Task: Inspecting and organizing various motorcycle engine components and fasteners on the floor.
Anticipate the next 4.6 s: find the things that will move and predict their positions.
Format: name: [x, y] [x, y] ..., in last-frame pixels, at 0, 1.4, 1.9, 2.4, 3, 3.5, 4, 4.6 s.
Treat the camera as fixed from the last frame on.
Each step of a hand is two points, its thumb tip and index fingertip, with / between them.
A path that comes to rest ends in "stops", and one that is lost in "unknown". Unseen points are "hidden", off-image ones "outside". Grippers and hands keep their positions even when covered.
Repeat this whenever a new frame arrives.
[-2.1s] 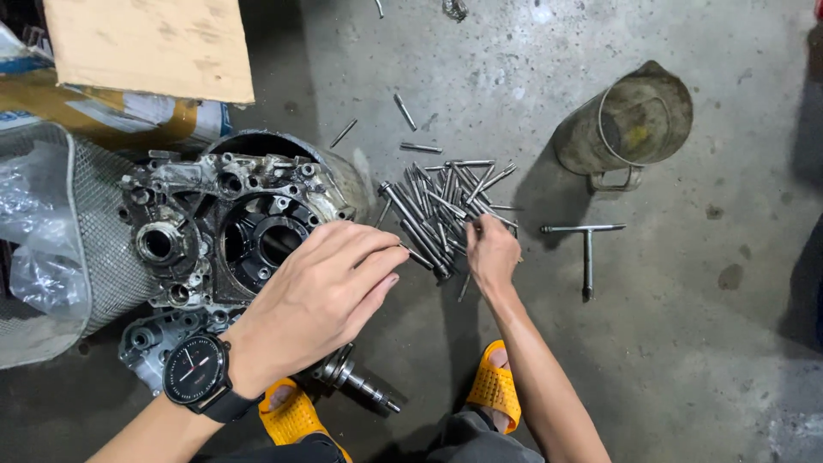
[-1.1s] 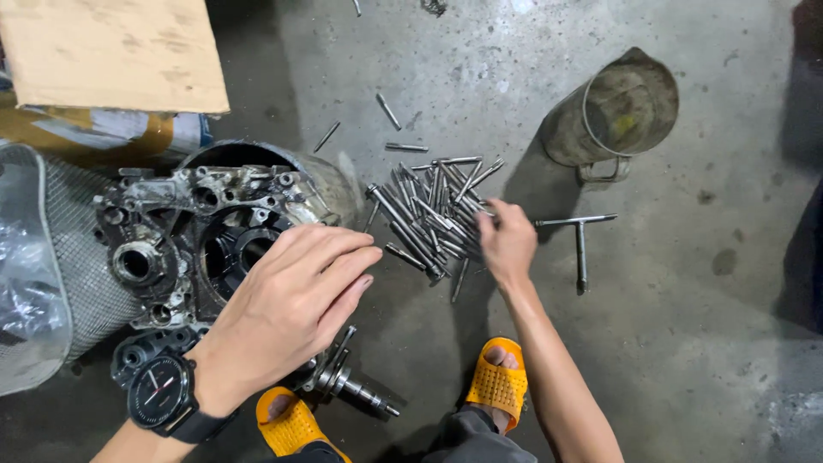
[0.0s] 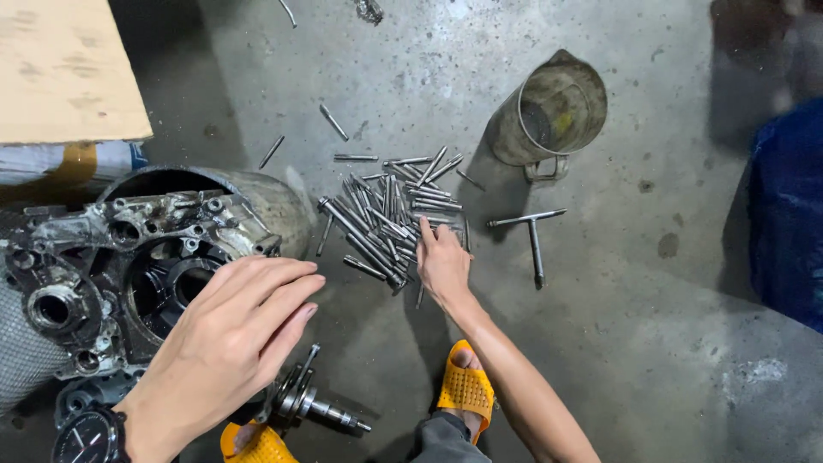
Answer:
pile of long steel bolts: [395, 216] [348, 221] [345, 235] [339, 237] [336, 234] [338, 229] [328, 233] [334, 229]
left hand: [308, 318]/[313, 280] [306, 317]/[310, 283] [303, 318]/[306, 284] [293, 317]/[295, 287] [294, 316]/[296, 284] [292, 316]/[295, 284] [293, 316]/[296, 284] [299, 314]/[301, 280]
right hand: [422, 242]/[424, 218] [438, 188]/[434, 175] [433, 194]/[425, 180] [430, 187]/[429, 180] [426, 199]/[431, 185] [407, 224]/[415, 218] [423, 216]/[431, 212] [423, 210]/[430, 208]

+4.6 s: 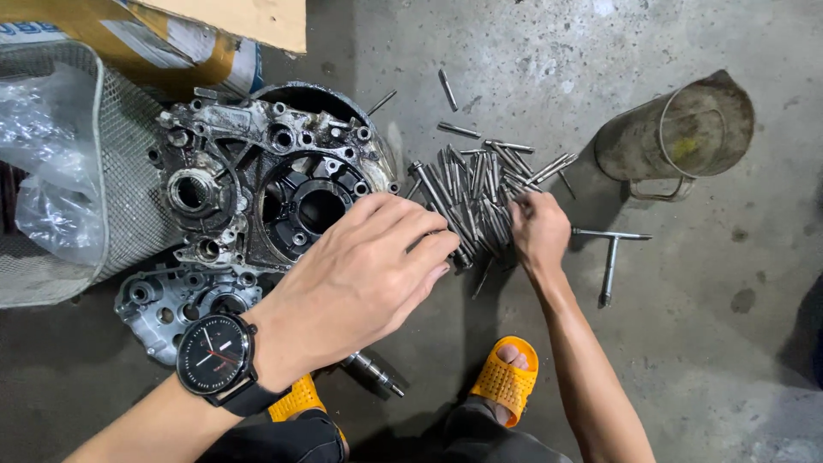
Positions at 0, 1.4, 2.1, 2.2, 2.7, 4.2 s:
right hand: [510, 204]/[517, 203] [562, 226]/[568, 220] [553, 231]/[555, 225] [549, 233]/[552, 228] [518, 241]/[519, 233] [457, 244]/[463, 221]

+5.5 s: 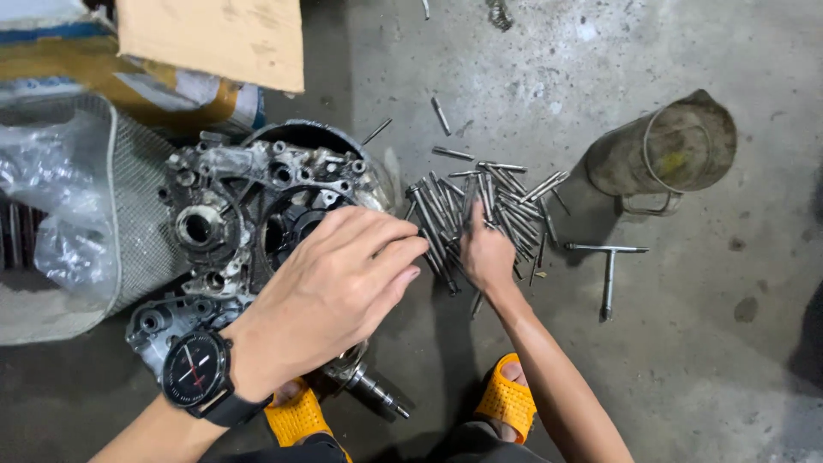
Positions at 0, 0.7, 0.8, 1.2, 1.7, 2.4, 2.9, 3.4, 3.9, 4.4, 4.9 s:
pile of long steel bolts: [478, 216] [485, 217] [485, 214] [489, 210] [492, 212] [496, 207] [510, 209] [510, 209] [510, 209] [520, 216] [516, 217]
left hand: [410, 282]/[420, 248] [409, 278]/[418, 245] [415, 277]/[426, 245] [434, 290]/[446, 258] [438, 292]/[450, 259] [438, 285]/[452, 252] [435, 279]/[447, 248] [439, 280]/[449, 248] [441, 287]/[454, 258] [456, 330]/[463, 293] [452, 325]/[462, 291]
right hand: [466, 233]/[480, 203] [500, 225]/[498, 208] [511, 215]/[509, 200] [479, 215]/[484, 213] [471, 219]/[481, 216] [477, 265]/[488, 238] [514, 270]/[513, 261] [521, 266]/[522, 262] [506, 272]/[508, 259] [474, 275]/[480, 254] [496, 250]/[515, 227]

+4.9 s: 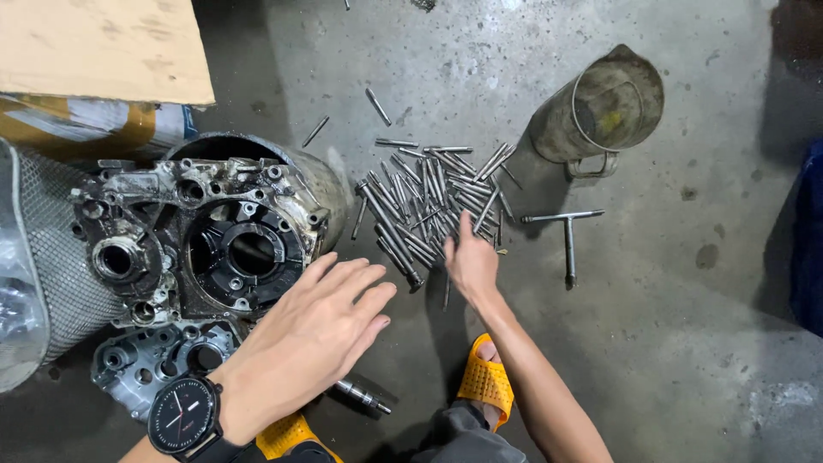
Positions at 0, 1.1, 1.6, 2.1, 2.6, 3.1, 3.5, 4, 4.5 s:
pile of long steel bolts: [430, 207] [427, 206] [428, 208] [429, 213] [428, 212] [418, 218] [407, 225] [418, 216] [414, 209]
left hand: [380, 327]/[388, 290] [372, 322]/[378, 285] [372, 324]/[379, 286] [371, 327]/[378, 290] [369, 329]/[376, 289] [333, 309]/[341, 271] [356, 435]/[356, 397] [350, 417]/[353, 403] [360, 435]/[358, 383]
right hand: [449, 237]/[466, 212] [451, 239]/[472, 210] [465, 220]/[478, 185] [462, 235]/[472, 198] [461, 237]/[472, 199] [453, 240]/[464, 202] [448, 220]/[445, 208] [459, 211]/[460, 203] [454, 206]/[449, 193]

